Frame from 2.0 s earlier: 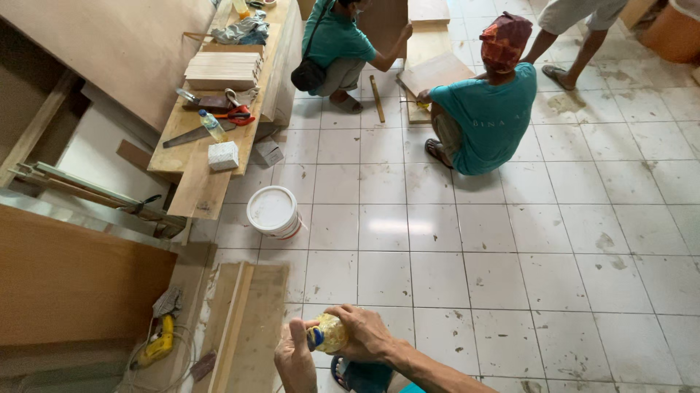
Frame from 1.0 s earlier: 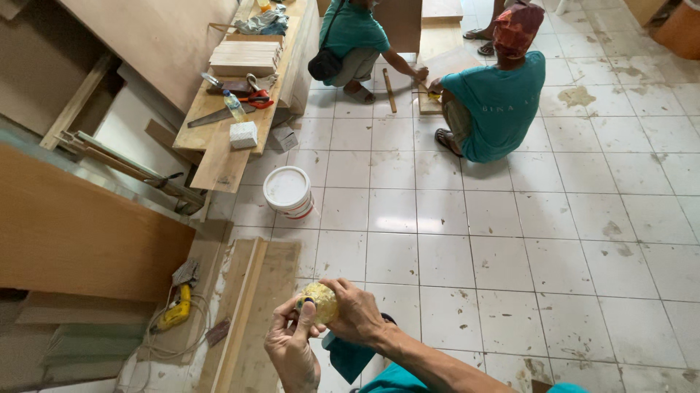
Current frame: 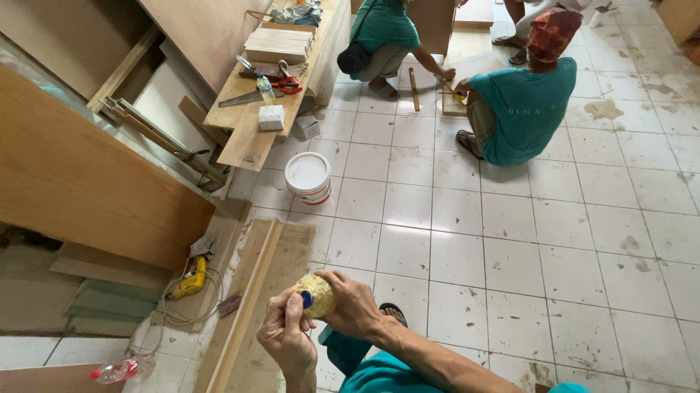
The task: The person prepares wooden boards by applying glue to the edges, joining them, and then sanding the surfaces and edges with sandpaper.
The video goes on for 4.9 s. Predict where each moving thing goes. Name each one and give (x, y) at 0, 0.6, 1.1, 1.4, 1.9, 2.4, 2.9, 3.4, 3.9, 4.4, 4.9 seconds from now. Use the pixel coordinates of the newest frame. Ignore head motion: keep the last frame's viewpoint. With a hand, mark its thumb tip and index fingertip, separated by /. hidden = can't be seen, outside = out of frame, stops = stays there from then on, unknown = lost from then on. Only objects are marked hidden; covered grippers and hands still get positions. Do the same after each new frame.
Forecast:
yellow glue bottle with blue cap: (315, 296) (313, 300) (305, 296) (286, 321) (252, 375) outside outside outside outside outside (247, 387)
dark sandpaper sheet: (343, 349) (351, 344) (346, 339) (333, 356) outside outside outside outside outside outside (305, 392)
left hand: (294, 298)/(300, 291) (302, 294)/(306, 297) (276, 294)/(290, 285) (251, 320)/(263, 320) (232, 383)/(228, 381) outside outside outside outside outside (224, 383)/outside
right hand: (309, 312)/(314, 274) (311, 314)/(308, 279) (312, 316)/(297, 279) (293, 337)/(277, 300) (279, 381)/(241, 354) outside/(232, 386) outside/(256, 376) outside/(245, 386) outside outside (267, 390)/(251, 379)

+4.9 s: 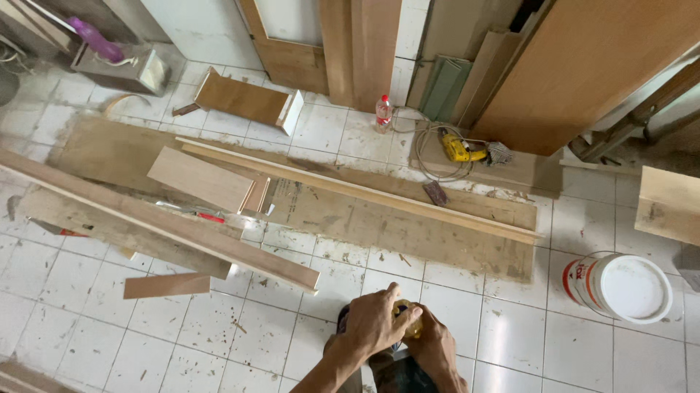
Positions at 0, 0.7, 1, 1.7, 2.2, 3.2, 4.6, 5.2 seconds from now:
yellow glue bottle with blue cap: (408, 319) (433, 294) (422, 287) (425, 289) (422, 289) (428, 290) (426, 285) (425, 282)
dark sandpaper sheet: (396, 371) (423, 325) (425, 312) (418, 311) (436, 305) stops
left hand: (420, 311)/(398, 296) (432, 289)/(434, 278) (425, 282)/(421, 282) (427, 297)/(429, 284) (422, 292)/(430, 280) (428, 299)/(437, 287) (430, 291)/(432, 281) (430, 284)/(431, 274)
right hand: (401, 333)/(409, 308) (425, 302)/(437, 291) (416, 290)/(428, 279) (414, 293)/(429, 279) (441, 286)/(442, 283) (440, 295)/(442, 291) (432, 287)/(436, 282) (430, 284)/(437, 277)

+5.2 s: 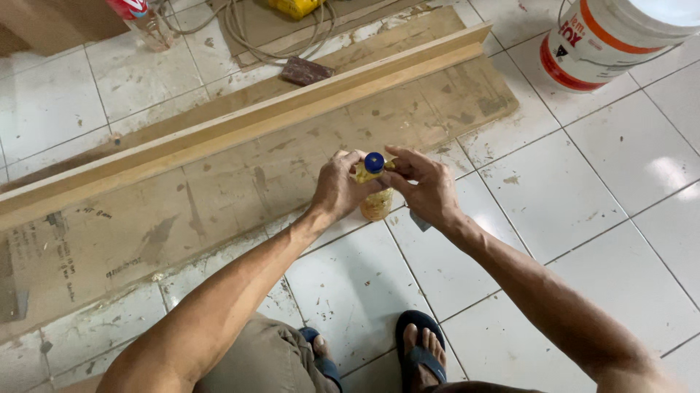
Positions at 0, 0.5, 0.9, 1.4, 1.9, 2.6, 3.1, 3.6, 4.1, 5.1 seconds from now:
left hand: (386, 184)/(373, 164) (369, 183)/(359, 160) (370, 181)/(360, 158) (372, 184)/(361, 160) (372, 179)/(359, 160) (372, 173)/(357, 155) (378, 180)/(365, 160) (378, 173)/(362, 155) (382, 179)/(368, 160) (368, 161)/(353, 145)
right hand: (384, 177)/(387, 148) (356, 168)/(360, 142) (364, 165)/(363, 147) (362, 168)/(359, 151) (364, 161)/(366, 157) (366, 148)/(363, 146) (377, 155)/(372, 154) (369, 157)/(374, 141) (368, 159)/(374, 144) (392, 179)/(388, 171)

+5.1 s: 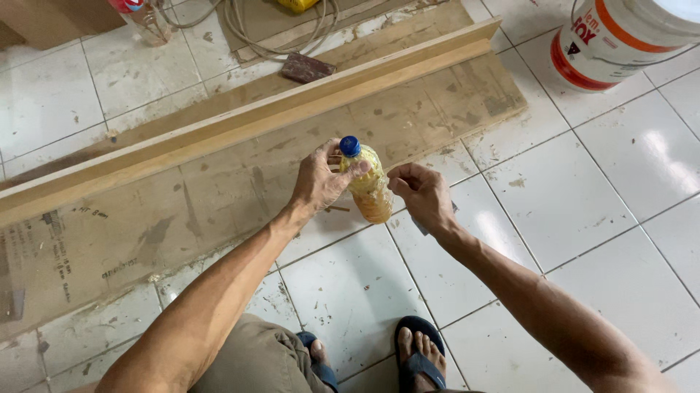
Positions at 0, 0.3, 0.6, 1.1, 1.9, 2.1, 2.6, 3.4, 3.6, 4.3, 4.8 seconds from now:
yellow glue bottle with blue cap: (366, 182) (370, 185) (372, 186) (385, 184) (397, 190) (401, 192) (402, 192) (400, 190) (404, 189) (395, 197) (391, 193)
dark sandpaper sheet: (423, 225) (423, 225) (423, 225) (423, 225) (423, 225) (423, 225) (423, 225) (423, 225) (423, 225) (423, 225) (442, 207)
left hand: (368, 165)/(353, 148) (375, 172)/(359, 156) (381, 176)/(363, 160) (397, 200)/(387, 158) (395, 212)/(406, 168) (397, 214)/(408, 169) (395, 213)/(407, 170) (401, 214)/(405, 167) (404, 213)/(406, 166) (408, 176)/(419, 179) (431, 202)/(421, 162)
right hand: (393, 183)/(389, 175) (384, 184)/(385, 177) (391, 188)/(392, 187) (410, 179)/(411, 179) (436, 161)/(432, 147) (419, 165)/(422, 156) (403, 180)/(399, 176) (407, 191)/(393, 178) (428, 158)/(420, 149) (446, 200)/(470, 180) (431, 228)/(458, 206)

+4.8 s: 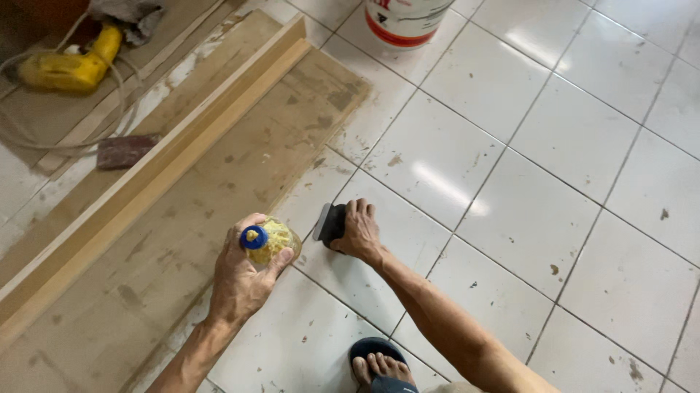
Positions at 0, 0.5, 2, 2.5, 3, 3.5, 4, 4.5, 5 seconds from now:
yellow glue bottle with blue cap: (270, 242) (372, 136) (375, 145) (375, 145) (375, 145) hidden hidden hidden hidden
dark sandpaper sheet: (331, 225) (366, 246) (347, 268) (343, 271) (325, 299) hidden hidden hidden hidden
left hand: (291, 251)/(261, 217) (398, 136)/(373, 102) unknown
right hand: (333, 248)/(347, 214) (376, 250)/(382, 229) (374, 257)/(364, 255) (358, 257)/(359, 257) (316, 280)/(320, 273) outside outside outside outside

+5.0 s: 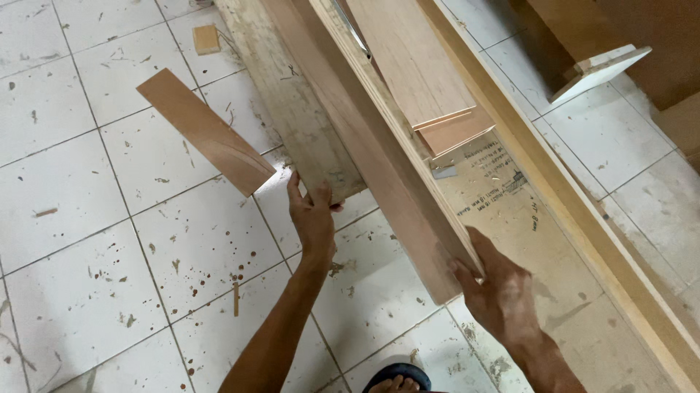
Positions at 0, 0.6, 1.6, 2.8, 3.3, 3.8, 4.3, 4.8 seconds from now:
L-shaped pinkish plywood board: (366, 131) (322, 86) (320, 39) (335, 67) stops
stack of short plywood box pieces: (416, 66) (416, 66) (416, 66) (416, 66) (427, 57) (450, 62) (473, 57) (432, 77)
left hand: (322, 183)/(300, 171) (329, 194)/(301, 187) (384, 140)/(325, 134) (489, 184)/(473, 173) (403, 108)/(383, 128) (420, 145)/(421, 134) (480, 117)/(457, 121) (400, 158)/(391, 169)
right hand: (456, 264)/(464, 233) (407, 235)/(423, 172) (546, 329)/(537, 292) (670, 363)/(681, 369) (671, 386)/(684, 388) (665, 385)/(680, 389) stops

